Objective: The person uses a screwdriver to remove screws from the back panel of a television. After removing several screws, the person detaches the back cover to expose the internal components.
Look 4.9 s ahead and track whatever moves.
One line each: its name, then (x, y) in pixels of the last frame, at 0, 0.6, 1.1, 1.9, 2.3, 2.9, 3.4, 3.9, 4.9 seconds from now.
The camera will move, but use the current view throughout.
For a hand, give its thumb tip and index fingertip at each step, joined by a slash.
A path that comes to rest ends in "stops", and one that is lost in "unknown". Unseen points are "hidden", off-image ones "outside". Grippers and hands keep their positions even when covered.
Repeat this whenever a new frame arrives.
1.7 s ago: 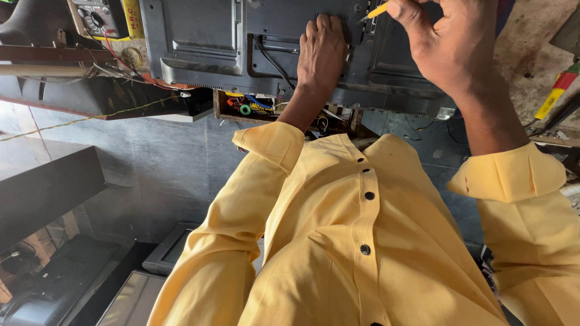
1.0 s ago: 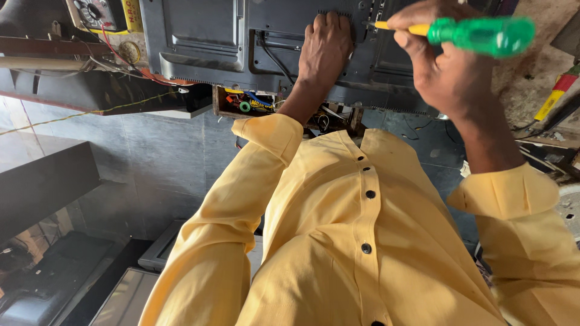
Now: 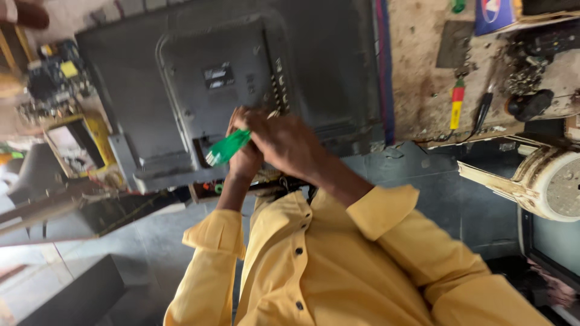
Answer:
green and yellow screwdriver: (237, 141) (215, 153) (238, 76) (268, 85) (286, 85) (336, 130) (339, 126) (322, 137) (323, 132)
left hand: (255, 128)/(259, 117) (256, 126)/(256, 121) (269, 105)/(261, 97) (283, 109)/(274, 90) (282, 107)/(278, 92) (271, 102)/(276, 105) (303, 154)/(310, 122) (314, 136)/(307, 129) (317, 132)/(306, 125)
right hand: (251, 131)/(239, 118) (244, 145)/(231, 123) (241, 101)/(227, 85) (260, 102)/(255, 92) (272, 105)/(267, 95) (309, 136)/(315, 132) (311, 131)/(316, 127) (296, 141)/(294, 136) (298, 144)/(299, 133)

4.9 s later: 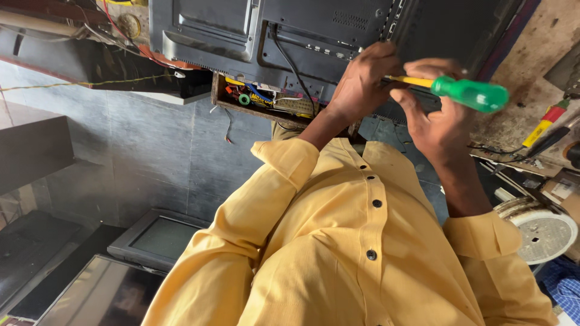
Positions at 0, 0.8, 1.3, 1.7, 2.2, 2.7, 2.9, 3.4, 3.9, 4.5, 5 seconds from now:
green and yellow screwdriver: (442, 87) (457, 76) (451, 74) (452, 66) (454, 72) (472, 72) (447, 79) (415, 90) (409, 84) (406, 88) (432, 71)
left hand: (399, 88)/(395, 73) (355, 109)/(356, 74) (399, 79)/(407, 67) (403, 78)/(406, 46) (368, 76)/(385, 49) (357, 69)/(357, 64) (326, 46)/(333, 49) (353, 82)/(360, 66) (370, 84)/(365, 77) (375, 88)/(378, 74) (386, 80)/(383, 66)
right hand: (398, 87)/(412, 75) (417, 82)/(425, 70) (412, 80)/(422, 65) (413, 78)/(424, 55) (421, 71)/(429, 55) (421, 76)/(434, 62) (400, 80)/(410, 71) (380, 86)/(389, 80) (384, 79)/(378, 76) (359, 88)/(363, 69) (378, 76)/(385, 50)

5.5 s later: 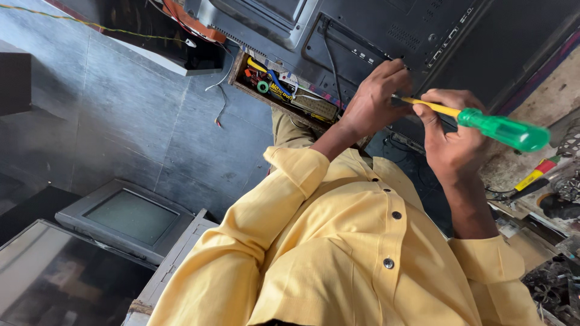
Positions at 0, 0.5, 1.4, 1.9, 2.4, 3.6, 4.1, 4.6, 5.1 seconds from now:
green and yellow screwdriver: (469, 118) (496, 120) (385, 52) (372, 36) (373, 21) (375, 52) (389, 48) (415, 43) outside
left hand: (412, 110)/(406, 88) (383, 103)/(383, 87) (300, 68)/(299, 63) (343, 49)/(341, 40) (343, 50)/(342, 40) (349, 66)/(342, 48) (336, 69)/(329, 35) (329, 53)/(328, 48) (227, 24)/(240, 19)
right hand: (419, 104)/(429, 98) (432, 104)/(452, 98) (337, 51)/(346, 43) (354, 43)/(352, 43) (330, 26)/outside (329, 43)/(341, 17) (352, 48)/(358, 29) (360, 40)/(369, 28) outside

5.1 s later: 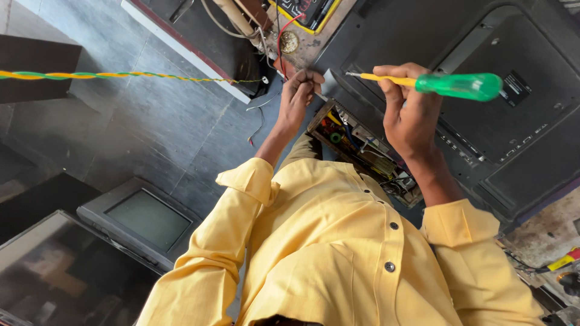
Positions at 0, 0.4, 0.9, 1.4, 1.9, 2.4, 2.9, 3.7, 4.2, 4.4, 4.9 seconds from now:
green and yellow screwdriver: (424, 83) (405, 74) (400, 54) (390, 46) (396, 52) (394, 58) (378, 67) (384, 64) (381, 54) (387, 57) (394, 55)
left hand: (309, 83)/(321, 82) (296, 90)/(308, 86) (330, 78)/(333, 71) (352, 70)/(351, 64) (354, 72)/(358, 64) (354, 74)/(358, 60) (359, 77)/(358, 65) (365, 81)/(360, 59) (364, 79)/(357, 62) (367, 74)/(356, 62) (363, 83)/(349, 63)
right hand: (382, 78)/(390, 74) (370, 74)/(380, 70) (364, 61)/(374, 60) (363, 56)/(370, 54) (364, 60)/(371, 56) (357, 64)/(367, 60) (353, 75)/(353, 61) (346, 71)/(359, 62) (354, 58)/(362, 53) (353, 69)/(364, 55) (358, 61)/(371, 46)

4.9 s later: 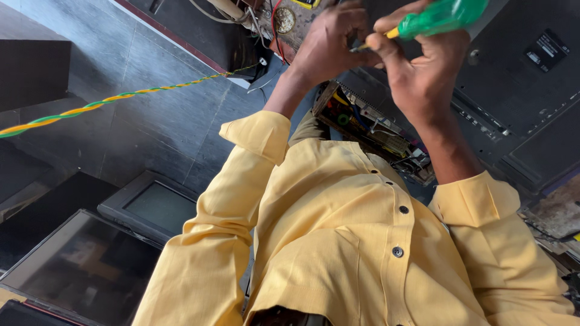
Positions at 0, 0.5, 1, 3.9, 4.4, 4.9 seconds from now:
green and yellow screwdriver: (410, 27) (455, 16) outside hidden hidden outside
left hand: (372, 58)/(355, 36) (350, 57)/(353, 35) (333, 51)/(333, 39) unknown
right hand: (368, 38)/(382, 19) (410, 25)/(411, 16) outside unknown

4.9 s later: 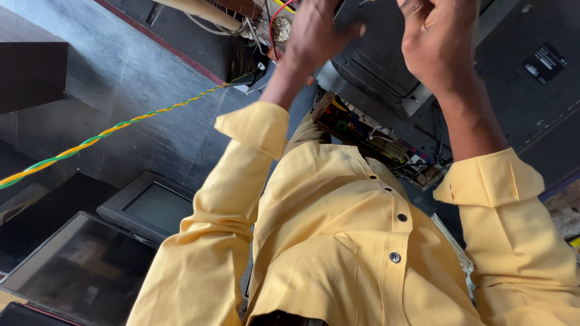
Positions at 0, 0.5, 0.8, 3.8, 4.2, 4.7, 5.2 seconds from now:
green and yellow screwdriver: (367, 2) outside (374, 2) (370, 0) outside outside (369, 50)
left hand: (362, 31)/outside (365, 26)/(340, 11) (366, 29)/(340, 20) (356, 31)/(336, 25) (356, 31)/(337, 3) (346, 27)/(344, 19) (288, 62)/(298, 62)
right hand: outside/(412, 4) outside/(421, 12) outside/(422, 1) outside (407, 0)/(402, 10) (402, 16)/(400, 6) (331, 64)/(340, 58)

